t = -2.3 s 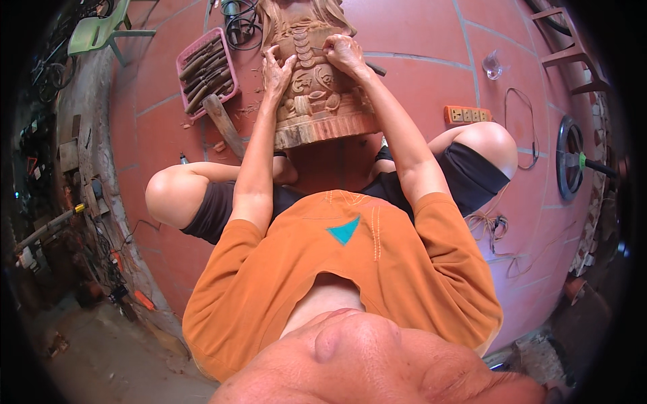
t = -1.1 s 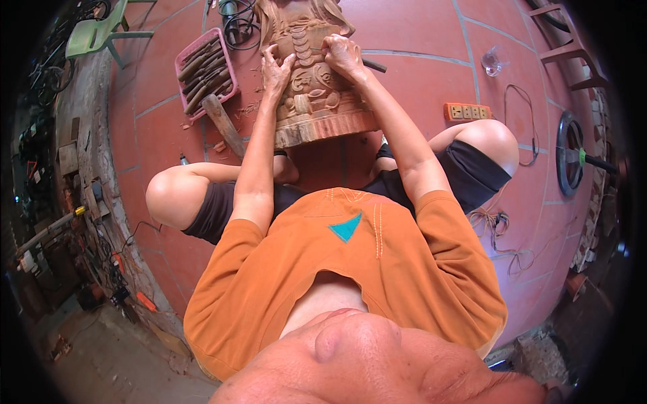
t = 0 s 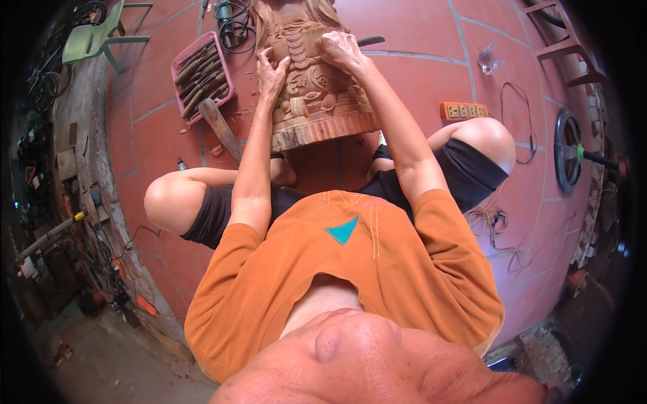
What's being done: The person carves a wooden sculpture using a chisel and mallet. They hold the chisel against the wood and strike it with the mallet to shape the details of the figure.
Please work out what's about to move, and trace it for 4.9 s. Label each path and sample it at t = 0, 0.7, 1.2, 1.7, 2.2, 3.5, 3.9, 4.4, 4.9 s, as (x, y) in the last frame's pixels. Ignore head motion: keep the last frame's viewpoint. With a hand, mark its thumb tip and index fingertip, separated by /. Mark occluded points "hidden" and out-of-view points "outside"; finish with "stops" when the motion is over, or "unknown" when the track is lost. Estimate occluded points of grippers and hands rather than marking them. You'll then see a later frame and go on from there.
dark metal carving chisel: (358, 42) (364, 59) (361, 60) (359, 58) (359, 60) (332, 48) (311, 39) (261, 59) (255, 89)
left hand: (290, 57)/(270, 49) (290, 57)/(269, 47) (291, 58)/(269, 47) (290, 58)/(269, 48) (290, 57)/(269, 47) (288, 43)/(284, 36) (308, 50)/(309, 51) (256, 68)/(256, 63) (258, 96)/(258, 79)
right hand: (323, 49)/(322, 51) (329, 49)/(327, 48) (325, 49)/(321, 49) (324, 49)/(320, 50) (321, 49)/(319, 48) (329, 18)/(327, 17) (322, 14)/(319, 16) (323, 12)/(319, 15) (320, 38)/(319, 37)

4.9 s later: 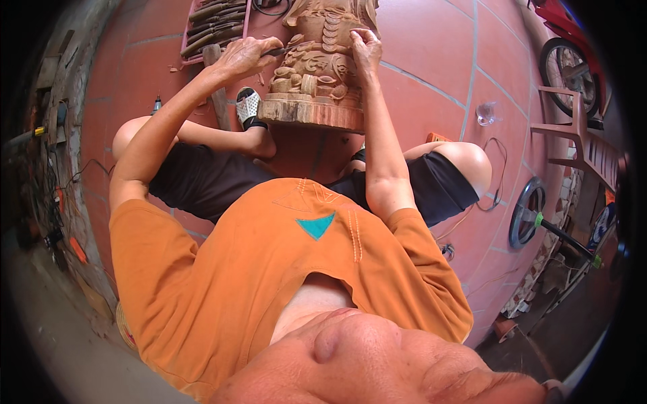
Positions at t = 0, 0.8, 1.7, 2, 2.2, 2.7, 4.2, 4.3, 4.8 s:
dark metal carving chisel: (275, 52) (278, 55) (280, 46) (287, 48) (288, 47) (295, 46) (289, 53) (286, 55) (286, 49)
left hand: (274, 59)/(282, 44) (278, 62)/(285, 51) (282, 52)/(288, 38) (285, 56)/(294, 45) (288, 47)/(295, 42) (288, 49)/(294, 45) (287, 57)/(294, 46) stops

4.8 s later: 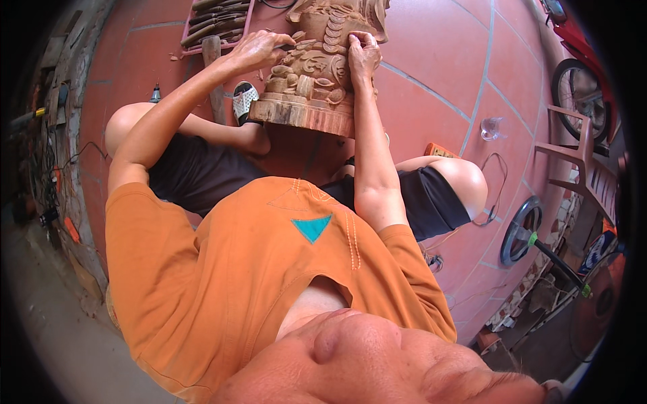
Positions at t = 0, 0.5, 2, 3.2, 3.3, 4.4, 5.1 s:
dark metal carving chisel: (285, 46) (286, 44) (296, 44) (305, 53) (306, 52) (298, 49) (297, 49)
left hand: (285, 54)/(293, 43) (285, 52)/(294, 38) (295, 51)/(299, 40) (307, 55)/(312, 49) (307, 56)/(311, 49) (296, 56)/(301, 42) (298, 54)/(302, 40)

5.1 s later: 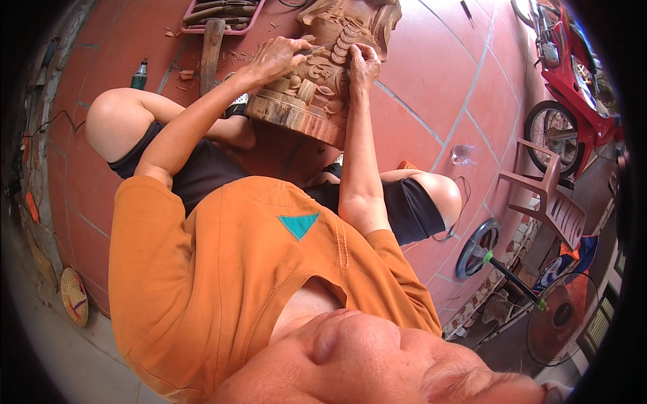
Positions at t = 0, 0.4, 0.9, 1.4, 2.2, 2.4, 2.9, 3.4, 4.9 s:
dark metal carving chisel: (304, 53) (304, 50) (305, 50) (305, 42) (306, 45) (305, 45) (309, 32) (309, 43) (295, 30)
left hand: (305, 57)/(311, 45) (303, 56)/(308, 44) (306, 56)/(312, 44) (308, 47)/(310, 39) (306, 51)/(317, 38) (308, 52)/(316, 38) (313, 38)/(313, 31) (312, 47)/(318, 34) (291, 36)/(292, 30)

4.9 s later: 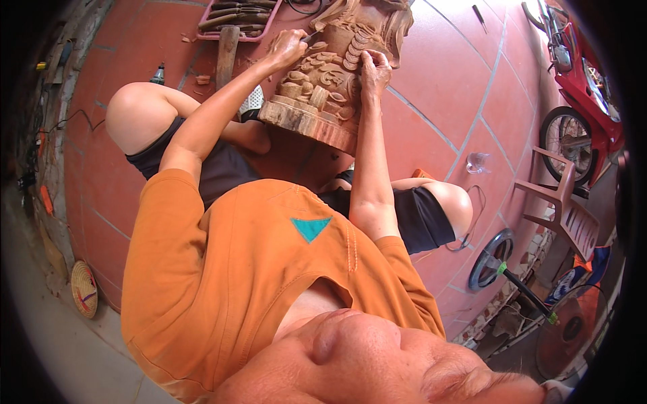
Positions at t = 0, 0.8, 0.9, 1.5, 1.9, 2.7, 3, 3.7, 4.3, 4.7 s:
dark metal carving chisel: (307, 37) (309, 39) (309, 37) (307, 38) (304, 36) (293, 44) (293, 49) stops
left hand: (304, 43)/(305, 37) (309, 42)/(311, 39) (308, 42)/(308, 38) (307, 43)/(307, 36) (301, 43)/(300, 37) (287, 49)/(288, 44) (286, 53)/(287, 46) (295, 52)/(296, 44) stops

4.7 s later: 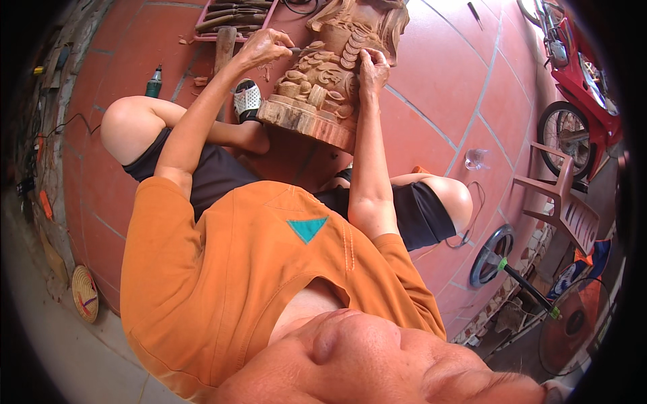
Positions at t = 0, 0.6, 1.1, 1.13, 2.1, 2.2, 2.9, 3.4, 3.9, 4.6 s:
dark metal carving chisel: (294, 49) (289, 45) (291, 47) (291, 47) (303, 40) (293, 45) (283, 80) stops
left hand: (290, 53)/(290, 48) (284, 48)/(284, 42) (287, 50)/(286, 45) (286, 50)/(285, 46) (294, 45)/(295, 43) (286, 49)/(287, 45) (282, 84)/(283, 75) (283, 84)/(288, 79) stops

